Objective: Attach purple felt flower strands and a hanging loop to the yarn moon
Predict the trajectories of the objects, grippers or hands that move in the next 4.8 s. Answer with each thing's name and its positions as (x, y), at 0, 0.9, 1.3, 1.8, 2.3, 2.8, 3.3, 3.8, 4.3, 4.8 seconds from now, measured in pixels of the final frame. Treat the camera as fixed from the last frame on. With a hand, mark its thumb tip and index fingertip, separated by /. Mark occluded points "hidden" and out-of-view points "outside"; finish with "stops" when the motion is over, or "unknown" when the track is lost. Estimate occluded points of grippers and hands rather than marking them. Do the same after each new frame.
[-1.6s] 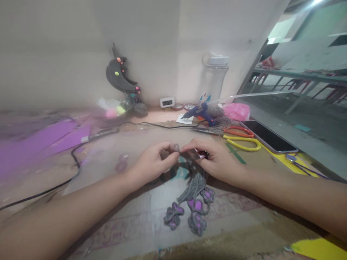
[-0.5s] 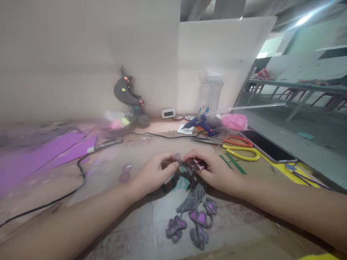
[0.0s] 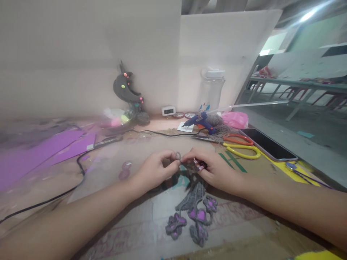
gray yarn moon with purple flower strands: (196, 185) (196, 184) (193, 179) (194, 177) (194, 176) stops
small thread snips: (199, 165) (199, 165) (199, 160) (200, 159) (202, 157) (198, 157) (190, 153) stops
left hand: (178, 161)/(176, 168) (179, 162)/(177, 169) (178, 155)/(177, 166) (182, 160)/(179, 167) (175, 150)/(176, 163) (178, 154)/(175, 163) stops
right hand: (197, 166)/(183, 163) (197, 166)/(184, 166) (190, 161)/(185, 158) (191, 160)/(185, 157) (194, 159)/(186, 155) (190, 163)/(185, 152) (192, 156)/(184, 149) stops

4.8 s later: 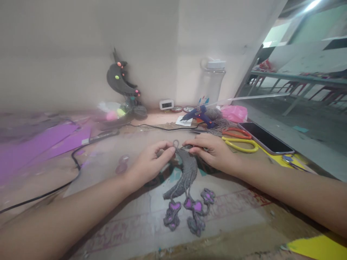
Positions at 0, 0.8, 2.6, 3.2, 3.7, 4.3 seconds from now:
gray yarn moon with purple flower strands: (189, 168) (185, 149) (182, 145) stops
small thread snips: (191, 147) (200, 145) (203, 147) (200, 150) (203, 147) (203, 149)
left hand: (175, 148)/(174, 156) (183, 159)/(180, 166) (181, 155)/(175, 160) (177, 152)/(172, 163) (179, 148)/(176, 157) (177, 152)/(177, 159)
right hand: (189, 149)/(184, 144) (188, 145)/(191, 146) (188, 145)/(190, 152) (187, 148)/(191, 155) stops

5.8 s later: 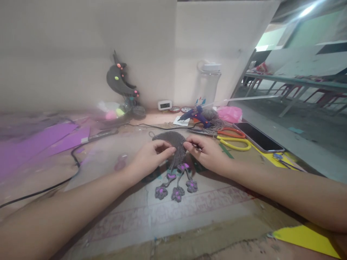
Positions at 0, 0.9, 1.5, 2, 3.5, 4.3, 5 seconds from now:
gray yarn moon with purple flower strands: (178, 144) (191, 125) (183, 139) (181, 142) (175, 139) stops
small thread snips: (196, 146) (211, 130) (201, 142) (199, 144) (185, 146) stops
left hand: (176, 148)/(173, 153) (169, 139)/(166, 151) (178, 152)/(178, 156) (177, 149)/(175, 157) (175, 154)/(171, 158) stops
right hand: (185, 145)/(189, 151) (197, 126)/(200, 138) (189, 138)/(191, 144) (187, 141)/(189, 147) (185, 148)/(182, 144) stops

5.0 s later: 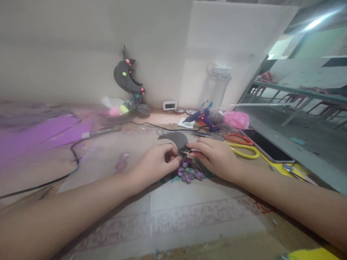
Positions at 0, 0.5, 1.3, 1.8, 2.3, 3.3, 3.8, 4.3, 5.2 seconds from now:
small thread snips: (192, 151) (193, 150) (193, 150) (194, 147) (194, 148) (202, 151) (195, 150) (195, 146) (194, 146)
left hand: (178, 159)/(175, 161) (179, 159)/(176, 162) (180, 158)/(176, 161) (177, 150)/(173, 158) (178, 153)/(175, 157) (183, 156)/(176, 162) (180, 151)/(175, 159) stops
right hand: (192, 153)/(188, 148) (193, 151)/(189, 147) (193, 151)/(189, 148) (195, 149)/(191, 144) (194, 149)/(191, 146) (190, 150)/(192, 155) (194, 154)/(189, 146) stops

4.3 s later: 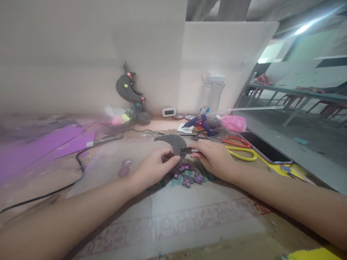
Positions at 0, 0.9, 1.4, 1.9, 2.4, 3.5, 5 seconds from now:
small thread snips: (193, 151) (192, 151) (192, 151) (193, 150) (197, 143) (193, 148) (193, 148)
right hand: (191, 153)/(190, 150) (191, 154)/(189, 149) (191, 154)/(189, 150) (192, 153)/(189, 150) (195, 148)/(193, 141) (193, 151)/(189, 145) (193, 151)/(188, 146)

